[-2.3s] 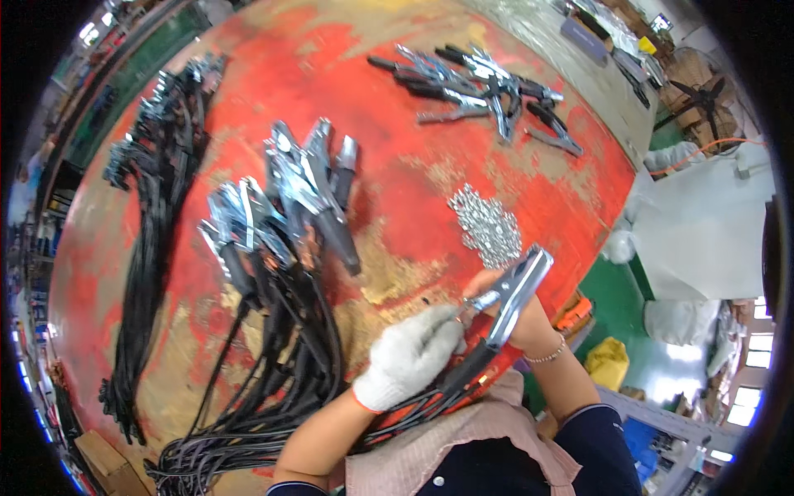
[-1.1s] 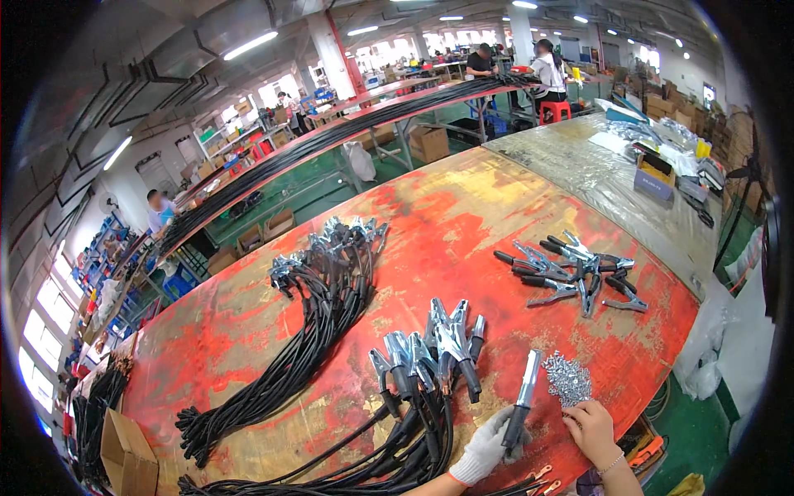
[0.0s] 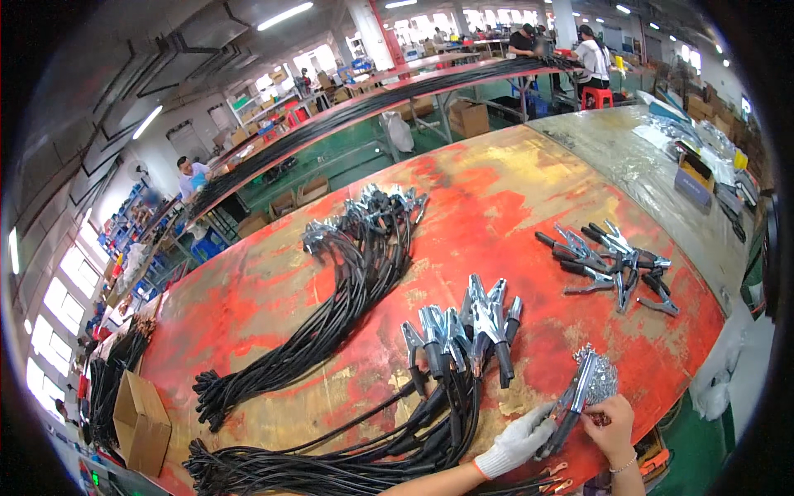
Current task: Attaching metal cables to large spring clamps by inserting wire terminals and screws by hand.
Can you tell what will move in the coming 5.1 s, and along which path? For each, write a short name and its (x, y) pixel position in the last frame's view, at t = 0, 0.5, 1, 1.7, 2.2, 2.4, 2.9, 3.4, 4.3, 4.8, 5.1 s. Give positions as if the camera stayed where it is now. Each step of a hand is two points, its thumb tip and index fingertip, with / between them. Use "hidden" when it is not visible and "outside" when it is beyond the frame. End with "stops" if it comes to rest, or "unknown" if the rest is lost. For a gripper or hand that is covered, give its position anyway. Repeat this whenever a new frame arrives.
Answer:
metal spring clamp with black grip: (573, 403) (581, 398) (589, 383) (575, 387) (570, 392) (569, 392) (568, 393) (573, 393) (536, 386) (462, 337) (462, 337)
metal spring clamp with black grip: (660, 301) (660, 301) (660, 301) (660, 301) (660, 301) (660, 301) (660, 301) (660, 301) (660, 301) (663, 279) (670, 338)
black cable with copper terminal: (550, 417) (550, 413) hidden hidden hidden hidden hidden (545, 408) (523, 400) (491, 369) (491, 369)
left hand: (552, 422)/(556, 410) (550, 421)/(556, 405) (555, 418)/(562, 398) (549, 414)/(554, 399) (550, 416)/(552, 398) (547, 416)/(549, 398) (546, 416)/(549, 398) (544, 418)/(550, 401) (512, 414)/(510, 393) (446, 403)/(431, 383) (522, 479)/(533, 468)
right hand: (583, 420)/(591, 415) (566, 411)/(571, 404) (567, 406)/(574, 402) (555, 408)/(563, 399) (556, 408)/(563, 403) (553, 409)/(562, 403) (553, 409)/(560, 404) (555, 418)/(559, 404) (597, 378)/(604, 360) (663, 300)/(666, 293) (674, 339)/(666, 330)

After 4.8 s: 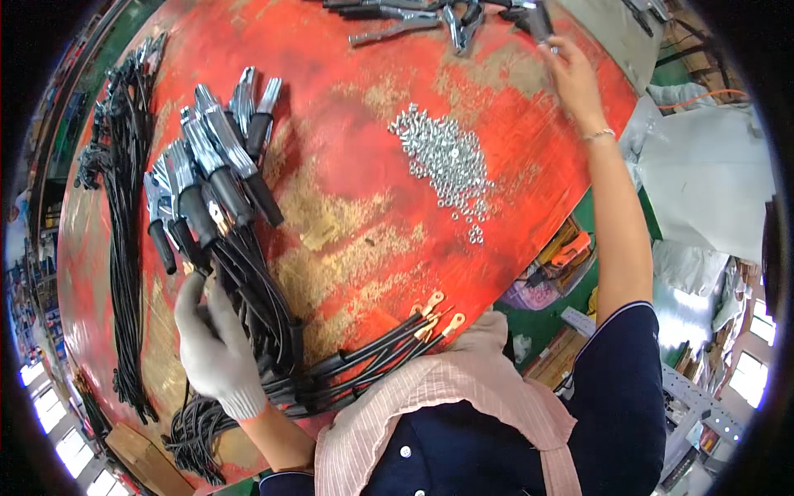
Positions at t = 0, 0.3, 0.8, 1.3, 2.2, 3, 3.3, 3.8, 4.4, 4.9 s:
metal spring clamp with black grip: (537, 22) (569, 99) (536, 230) (508, 245) (478, 273) (432, 230) (429, 230) (439, 214) (452, 225) (367, 198)
black cable with copper terminal: hidden (413, 323) (393, 294) (377, 250) (406, 274) (396, 248) (394, 253) (400, 240) (403, 241) (386, 246)
left hand: (216, 291)/(187, 275) (391, 337)/(398, 317) (379, 319)/(379, 294) (377, 266)/(381, 266) (400, 289)/(394, 294) (385, 262)/(399, 252) (383, 265)/(390, 245) (384, 254)/(388, 231) (391, 257)/(397, 230) (359, 245)/(372, 231)
right hand: (542, 48)/(545, 42) (580, 100)/(560, 85) (565, 212)/(526, 180) (543, 233)/(516, 208) (489, 269)/(477, 228) (429, 141)/(425, 129) (394, 130)/(401, 117) (414, 229)/(411, 219) (447, 202)/(435, 202) (483, 210)/(481, 194)

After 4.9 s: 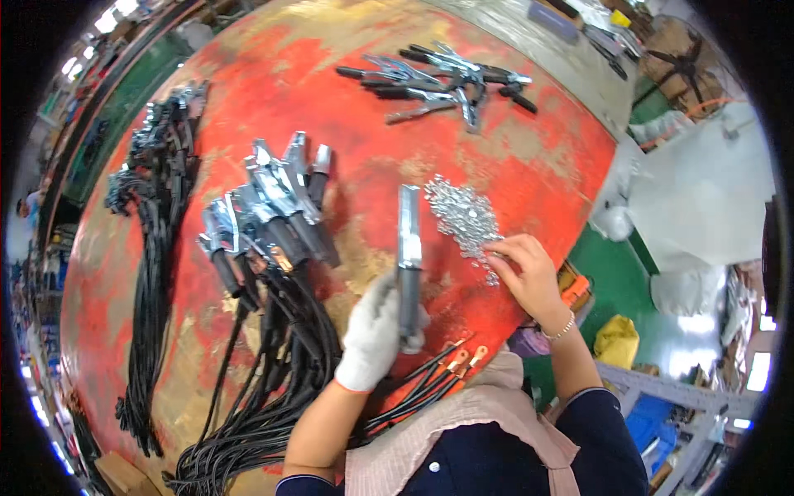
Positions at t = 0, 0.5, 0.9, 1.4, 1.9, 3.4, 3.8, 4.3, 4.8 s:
metal spring clamp with black grip: (408, 252) (429, 261) (452, 260) (458, 255) (458, 232) (444, 258) (386, 252) (252, 228) (252, 228)
metal spring clamp with black grip: (470, 107) (470, 107) (470, 107) (470, 107) (470, 107) (470, 107) (470, 107) (480, 101) (519, 125)
black cable with copper terminal: (421, 290) (408, 294) (414, 294) hidden hidden (411, 290) (366, 275) (270, 274) hidden
left hand: (403, 288)/(409, 279) (404, 297)/(408, 282) (417, 305)/(418, 277) (421, 304)/(423, 281) (424, 289)/(426, 263) (411, 301)/(412, 277) (354, 297)/(343, 255) (286, 303)/(272, 291) (415, 382)/(411, 369)
right hand: (495, 261)/(494, 248) (470, 266)/(473, 259) (450, 287)/(458, 277) (428, 287)/(430, 276) (447, 266)/(449, 259) (428, 301)/(429, 286) (468, 220)/(472, 204) (470, 129)/(481, 107) (538, 126)/(529, 130)

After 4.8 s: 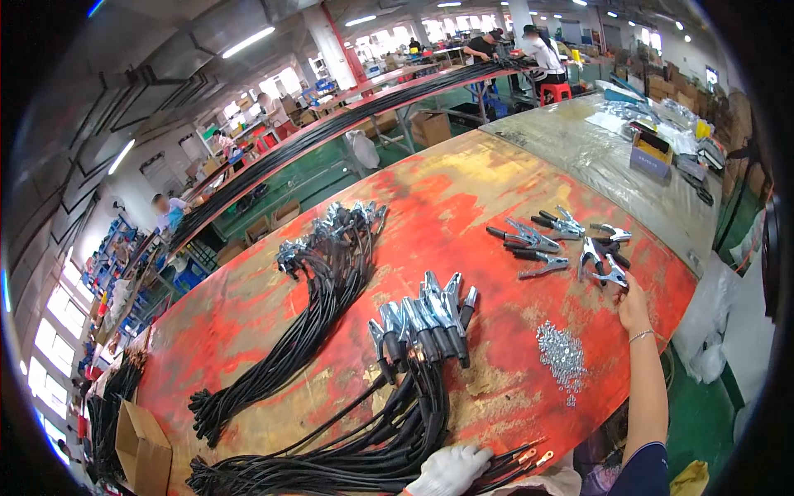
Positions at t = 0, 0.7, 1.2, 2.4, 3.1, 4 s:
metal spring clamp with black grip: (613, 274) (621, 348) (608, 390) (572, 399) (550, 398) (559, 401)
black cable with copper terminal: (494, 460) (505, 418) (521, 417) (527, 416) (527, 406) (528, 408)
left hand: (489, 465)/(489, 455) (517, 424)/(511, 417) (516, 426)/(517, 432) (528, 420)/(510, 433) (522, 412)/(526, 406) (522, 416)/(526, 408)
right hand: (627, 273)/(621, 277) (642, 358)/(630, 344) (633, 384)/(612, 369) (584, 399)/(578, 387) (552, 322)/(548, 316) (541, 405)/(539, 396)

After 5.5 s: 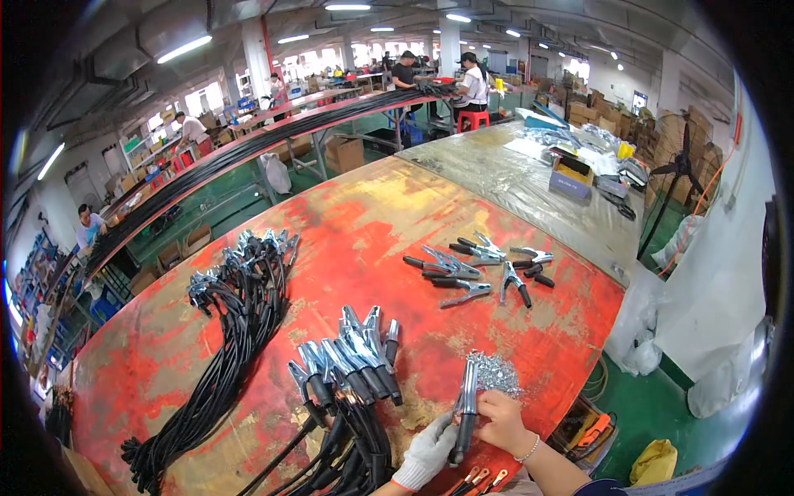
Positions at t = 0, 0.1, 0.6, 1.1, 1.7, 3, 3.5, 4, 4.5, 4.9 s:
metal spring clamp with black grip: (468, 407) (468, 406) (470, 406) (471, 405) (469, 405) (477, 402) (315, 351) (339, 372) stops
metal spring clamp with black grip: (512, 280) (512, 280) (512, 280) (512, 280) (512, 280) (512, 280) (511, 274) (555, 293) (540, 389) (514, 425)
black cable with copper terminal: hidden hidden hidden hidden hidden (452, 422) (308, 388) (335, 455) stops
black cable with copper terminal: hidden hidden hidden hidden hidden hidden hidden (462, 481) (461, 453) (464, 442)
left hand: (456, 427)/(462, 420) (456, 426)/(462, 420) (456, 429)/(461, 421) (454, 429)/(460, 421) (452, 427)/(455, 420) (450, 428)/(450, 412) (310, 392)/(293, 379) outside/(456, 484) (455, 460)/(453, 450) (464, 449)/(458, 456)
right hand: (463, 425)/(475, 415) (461, 424)/(470, 415) (461, 422)/(464, 415) (458, 423)/(467, 412) (457, 421)/(464, 412) (467, 427)/(468, 419) (499, 289)/(519, 262) (564, 274)/(550, 279) (552, 376)/(529, 366) (524, 414)/(512, 400)

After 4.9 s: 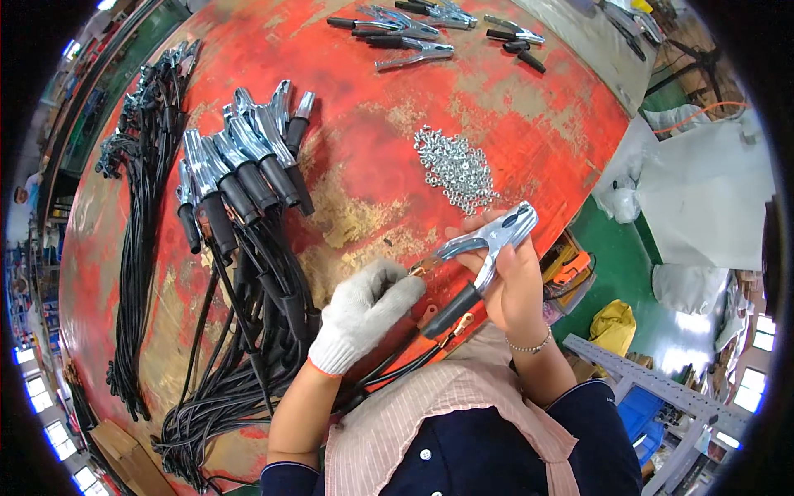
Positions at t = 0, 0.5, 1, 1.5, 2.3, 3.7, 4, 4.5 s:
metal spring clamp with black grip: (489, 254) (484, 266) (483, 266) (432, 233) (457, 253) (413, 229) (443, 231) (447, 230)
black cable with copper terminal: (414, 270) (423, 273) (425, 270) (409, 244) (420, 260) (392, 258) (408, 259) (415, 252)
left hand: (415, 284)/(407, 291) (418, 282)/(407, 293) (415, 281)/(412, 284) (397, 258)/(406, 258) (408, 274)/(415, 264) (386, 261)/(395, 243) (405, 273)/(409, 245) (409, 272)/(414, 248)
right hand: (506, 243)/(486, 213) (490, 268)/(487, 229) (492, 261)/(481, 229) (445, 126)/(439, 123) (438, 243)/(432, 233) (493, 250)/(497, 241) (431, 258)/(429, 246) (425, 260)/(427, 253)

